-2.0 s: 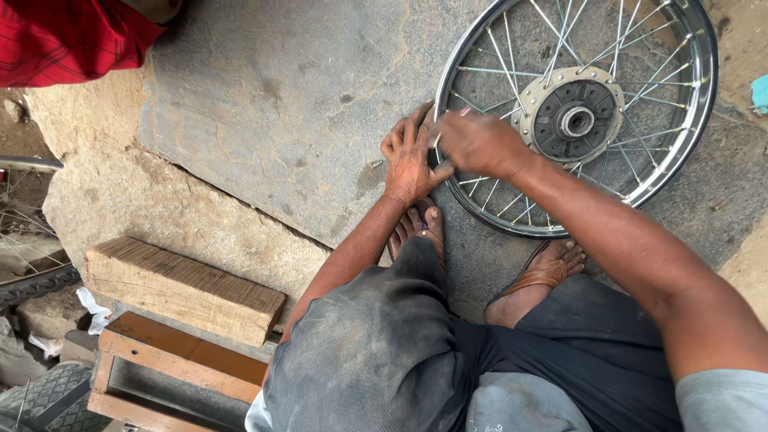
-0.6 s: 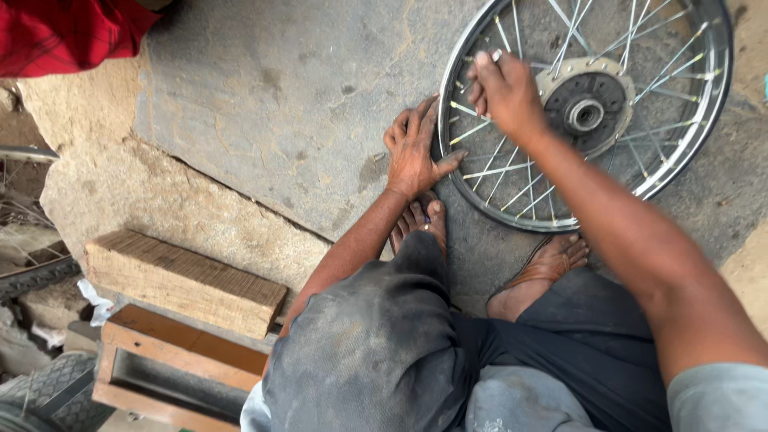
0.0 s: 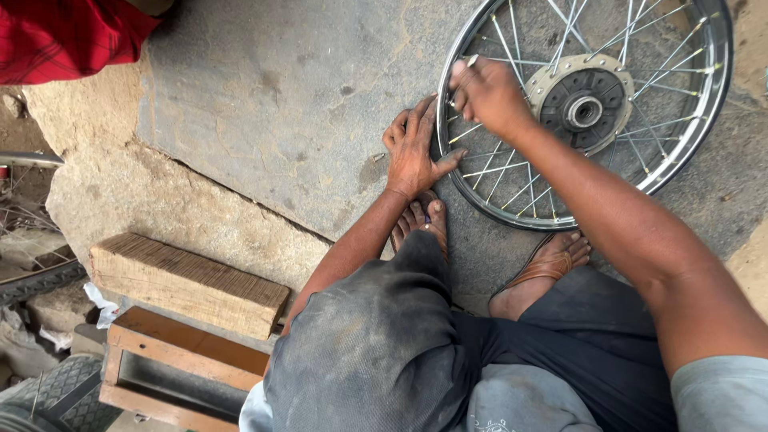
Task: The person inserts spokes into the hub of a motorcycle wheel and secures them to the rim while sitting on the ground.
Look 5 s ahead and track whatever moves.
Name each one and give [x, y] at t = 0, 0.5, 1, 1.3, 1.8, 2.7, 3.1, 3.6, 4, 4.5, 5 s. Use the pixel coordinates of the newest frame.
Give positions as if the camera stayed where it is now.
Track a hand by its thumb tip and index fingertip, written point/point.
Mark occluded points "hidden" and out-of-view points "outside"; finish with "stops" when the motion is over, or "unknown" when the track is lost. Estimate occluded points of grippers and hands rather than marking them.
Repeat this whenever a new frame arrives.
small metal spoke wrench: [464, 74] [442, 123] [473, 76] [451, 88] [474, 77] [468, 75] [468, 73] [455, 76] [455, 77] [442, 108] [456, 89]
right hand: [453, 80]/[455, 93] [442, 107]/[449, 107] [457, 88]/[462, 94] [453, 73]/[455, 88] [458, 85]/[460, 95] [461, 67]/[459, 83] [464, 60]/[461, 76] [457, 80]/[457, 82] [447, 83]/[454, 92] [446, 113]/[454, 102] [452, 93]/[455, 91]

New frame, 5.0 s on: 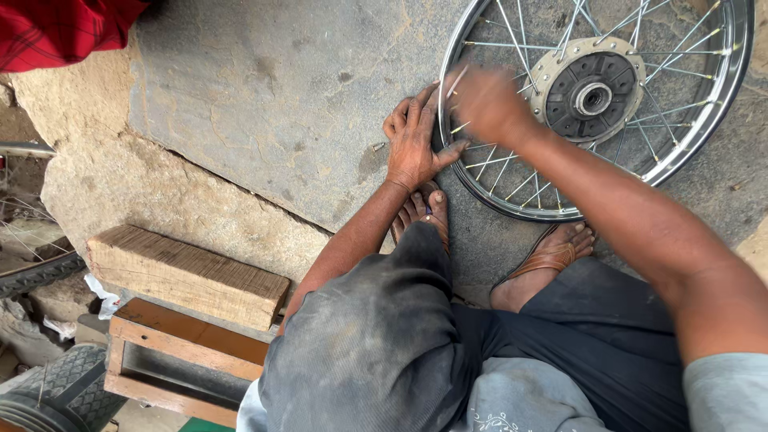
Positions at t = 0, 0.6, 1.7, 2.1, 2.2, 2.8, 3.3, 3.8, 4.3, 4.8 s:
small metal spoke wrench: [456, 82] [470, 65] [451, 113] [442, 117] [482, 61] [489, 53] [478, 72] [478, 87] stops
right hand: [452, 86]/[455, 83] [460, 63]/[462, 77] [457, 96]/[458, 98] [449, 101]/[454, 98] [464, 70]/[464, 78] [474, 64]/[485, 54] [461, 90]/[474, 69] [462, 102]/[473, 76] stops

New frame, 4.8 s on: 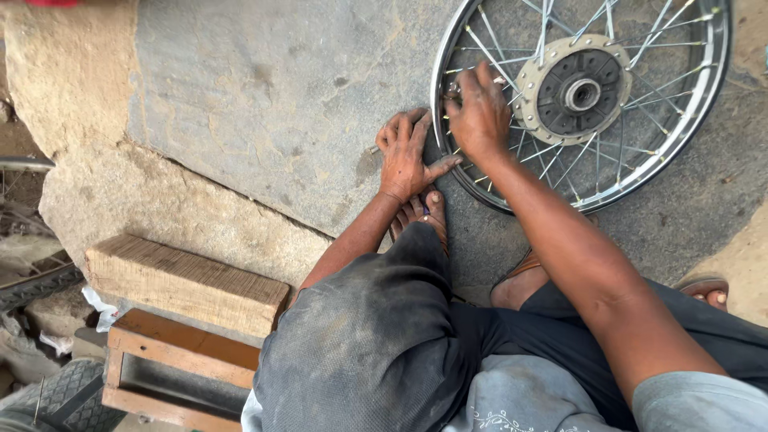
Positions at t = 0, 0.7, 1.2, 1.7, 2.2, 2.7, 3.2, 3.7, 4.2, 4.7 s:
small metal spoke wrench: [466, 88] [466, 95] [462, 99] [463, 99] [474, 78] [460, 78] stops
right hand: [448, 105]/[462, 78] [447, 109]/[459, 90] [448, 110]/[459, 89] [448, 109]/[460, 92] [458, 86]/[464, 76] stops

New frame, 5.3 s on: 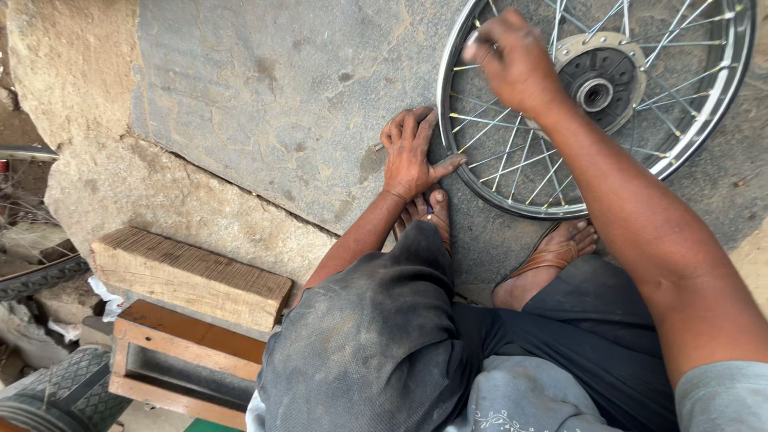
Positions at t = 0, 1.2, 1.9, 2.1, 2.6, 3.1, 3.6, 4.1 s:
small metal spoke wrench: [476, 42] [458, 119] [463, 102] [472, 49] [482, 49] [496, 36] [471, 60] [489, 21]
left hand: [468, 164]/[434, 115] [467, 166]/[433, 116] [467, 169]/[435, 117] [467, 169]/[435, 117] [467, 167]/[435, 115] [467, 124]/[429, 70] [453, 90]/[439, 46] [447, 88]/[438, 51]
right hand: [467, 52]/[478, 47] [459, 103]/[465, 92] [472, 96]/[469, 89] [468, 39]/[468, 57] [474, 51]/[471, 59] [494, 32]/[487, 35] [469, 58]/[467, 53] [496, 9]/[489, 14]

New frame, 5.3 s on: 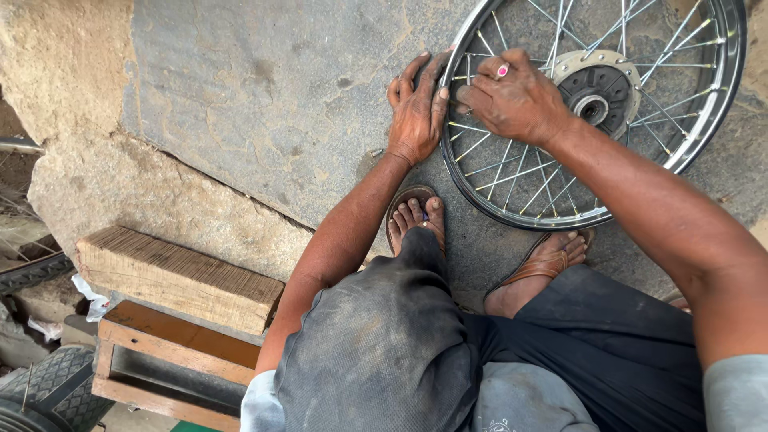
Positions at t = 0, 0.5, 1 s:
small metal spoke wrench: [466, 106] [497, 38] [459, 119]
right hand: [466, 95]/[469, 89] [497, 32]/[489, 39] [474, 81]/[474, 86]

